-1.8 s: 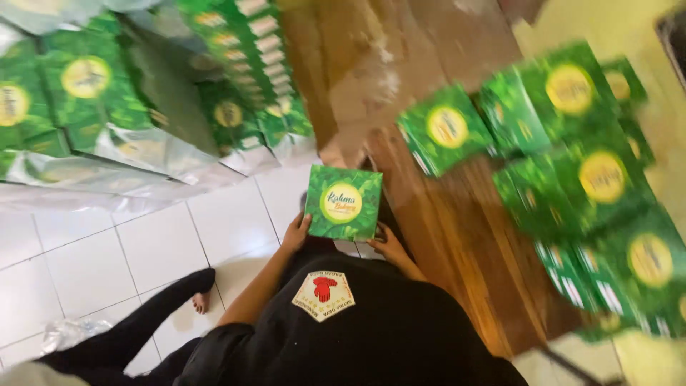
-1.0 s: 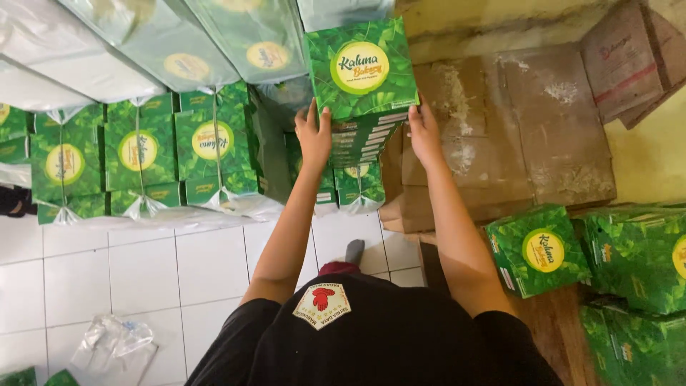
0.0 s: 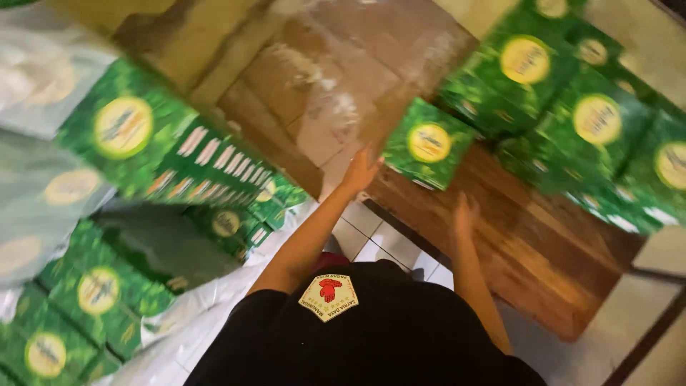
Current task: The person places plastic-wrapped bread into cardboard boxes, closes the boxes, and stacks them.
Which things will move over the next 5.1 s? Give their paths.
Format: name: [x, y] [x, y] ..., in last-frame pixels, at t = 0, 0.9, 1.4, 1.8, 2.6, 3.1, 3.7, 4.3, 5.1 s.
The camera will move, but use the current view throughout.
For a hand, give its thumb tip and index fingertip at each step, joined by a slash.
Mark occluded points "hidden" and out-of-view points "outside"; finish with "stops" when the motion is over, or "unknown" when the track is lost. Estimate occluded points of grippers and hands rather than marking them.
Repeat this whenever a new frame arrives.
green bakery box: [427, 145] [497, 256] [604, 238] [617, 244] [591, 260] [616, 274] [613, 209] [581, 278] [581, 278]
left hand: [382, 159]/[370, 146] [448, 273]/[459, 237] [535, 253]/[548, 212] [553, 248]/[580, 207] [608, 170]/[578, 166] [572, 181]/[550, 183] [524, 130]/[512, 120] [564, 234]/[565, 216] [610, 375]/[608, 352]
right hand: [462, 192]/[472, 196] [506, 275]/[526, 264] [563, 245]/[573, 239] [536, 268]/[546, 258] [633, 266]/[613, 250] [622, 260]/[624, 253] [600, 195]/[614, 176] [608, 320]/[610, 310] outside

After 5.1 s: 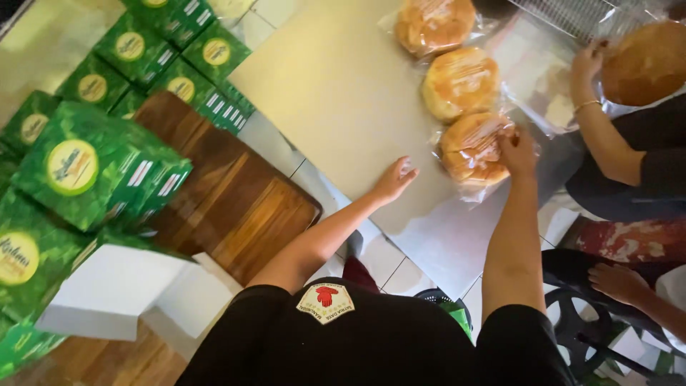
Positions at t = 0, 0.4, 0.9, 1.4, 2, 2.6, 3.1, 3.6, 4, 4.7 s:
green bakery box: [145, 306] [145, 306] [145, 306] [145, 306] [145, 306] [145, 306] [145, 306] [193, 272] [189, 289] [199, 291]
plastic-wrapped round bread: [475, 148] [445, 215] [431, 202] [360, 188] [248, 280] [242, 243] [239, 241] hidden hidden hidden
left hand: [417, 172]/[407, 158] [405, 162]/[400, 149] [401, 184]/[387, 172] [349, 181]/[341, 171] [254, 270]/[244, 261] [266, 250]/[243, 245] [204, 246]/[191, 243] [235, 286]/[225, 273] [227, 286]/[212, 271] [243, 281]/[218, 285]
right hand: [500, 137]/[514, 127] [429, 180]/[426, 177] [480, 206]/[486, 202] [398, 178]/[405, 169] [299, 238]/[300, 218] [275, 242]/[271, 215] [254, 186]/[263, 166] [288, 201]/[289, 198] [277, 216]/[273, 205] [273, 258]/[270, 230]

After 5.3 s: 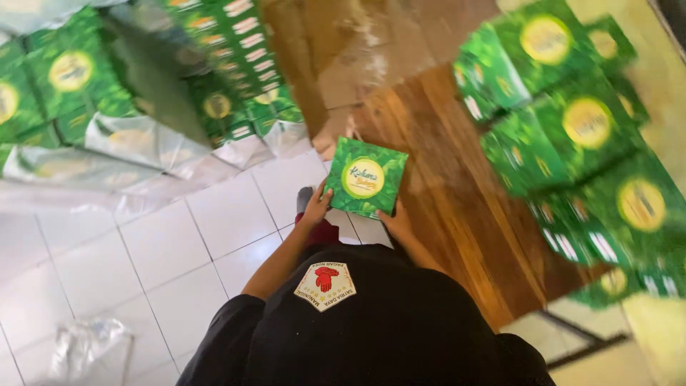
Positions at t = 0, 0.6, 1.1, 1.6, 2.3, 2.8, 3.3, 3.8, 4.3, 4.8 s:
green bakery box: [364, 178] [220, 65] outside outside stops
green bakery box: [579, 127] [579, 127] [579, 127] [579, 127] [579, 127] [579, 127] [597, 62] [590, 76] [549, 125] [498, 162]
left hand: [331, 187]/[327, 176] [203, 129]/[188, 109] outside outside [291, 138]/[279, 131] [491, 86]/[496, 59] [517, 104]/[532, 71] [498, 118]/[529, 86] [485, 104]/[520, 94] [450, 152]/[495, 121]
right hand: [375, 211]/[391, 197] [290, 104]/[301, 78] outside outside [374, 223]/[374, 224] [509, 167]/[509, 173] [574, 135]/[554, 156] [590, 147]/[576, 168] [591, 193]/[572, 179] [483, 199]/[490, 197]

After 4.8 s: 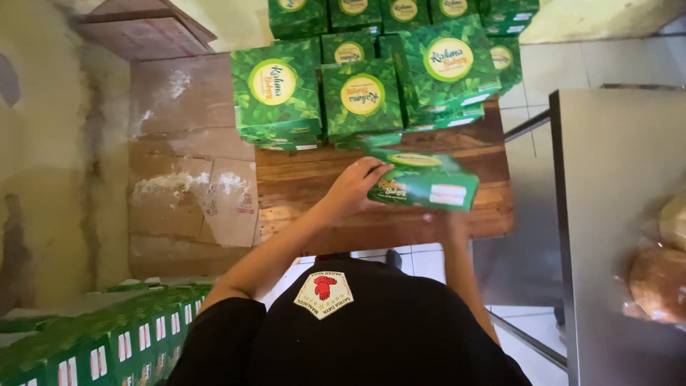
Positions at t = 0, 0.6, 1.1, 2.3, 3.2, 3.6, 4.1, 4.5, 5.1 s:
green bakery box: [421, 180] [405, 214] [385, 199] [381, 218] [369, 151] [343, 270] stops
plastic-wrapped round bread: [659, 283] [659, 283] [659, 283] [659, 283] [659, 283] [659, 283] [659, 283] [659, 283] outside
left hand: [389, 209]/[392, 164] [379, 236]/[379, 201] [362, 208]/[351, 167] [365, 150]/[365, 163] [323, 149]/[319, 154] [298, 194]/[294, 187] [400, 202]/[404, 196] [441, 270]/[448, 264] [456, 279]/[453, 273]
right hand: [434, 201]/[435, 193] [398, 228]/[399, 222] [389, 252]/[396, 245] [422, 207]/[415, 215] [407, 149]/[413, 149] [420, 219]/[423, 221] [469, 277]/[470, 273] [486, 350]/[485, 348] [460, 343]/[455, 340]

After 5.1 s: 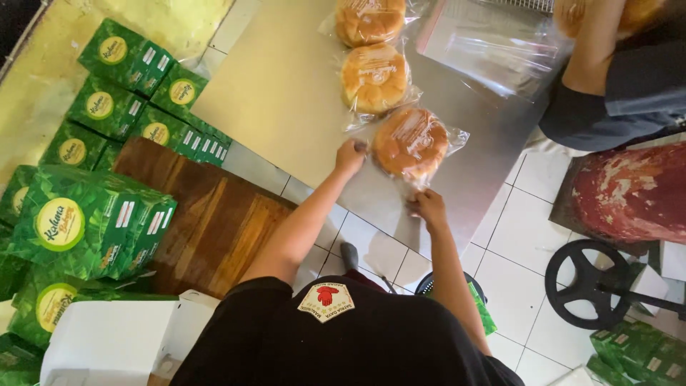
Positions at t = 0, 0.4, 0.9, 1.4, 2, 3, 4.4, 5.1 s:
green bakery box: [145, 341] [145, 341] [145, 341] [145, 341] [145, 341] [145, 341] [234, 190] [269, 173]
plastic-wrapped round bread: [411, 143] [401, 201] [398, 189] [367, 146] [175, 159] [143, 262] hidden hidden
left hand: [368, 150]/[363, 147] [393, 251]/[398, 240] [384, 178]/[371, 166] [375, 141]/[364, 143] [257, 178]/[249, 179] [257, 230]/[236, 225] [279, 198]/[263, 201] [305, 199]/[301, 207]
right hand: [416, 192]/[414, 193] [454, 199]/[454, 199] [443, 196]/[445, 197] [424, 156]/[431, 158] [297, 138]/[304, 113] [271, 200]/[270, 176] [307, 156]/[296, 132] [329, 156]/[328, 132]

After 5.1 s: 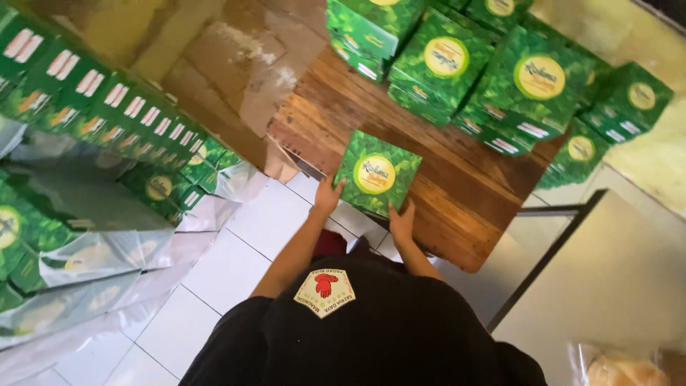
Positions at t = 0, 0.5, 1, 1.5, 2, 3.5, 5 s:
green bakery box: [376, 175] [319, 179] [199, 193] [141, 206] [117, 210] [123, 203] [133, 200]
left hand: [345, 177]/[336, 170] [299, 200]/[296, 191] [213, 228]/[217, 228] [178, 246]/[188, 251] [174, 247]/[182, 250] [201, 237]/[204, 236] [196, 238]/[195, 235]
right hand: [389, 200]/[409, 193] [352, 218]/[369, 206] [273, 214]/[289, 197] [228, 211]/[238, 197] [202, 208]/[208, 194] [198, 190]/[201, 181] [210, 195]/[212, 184]

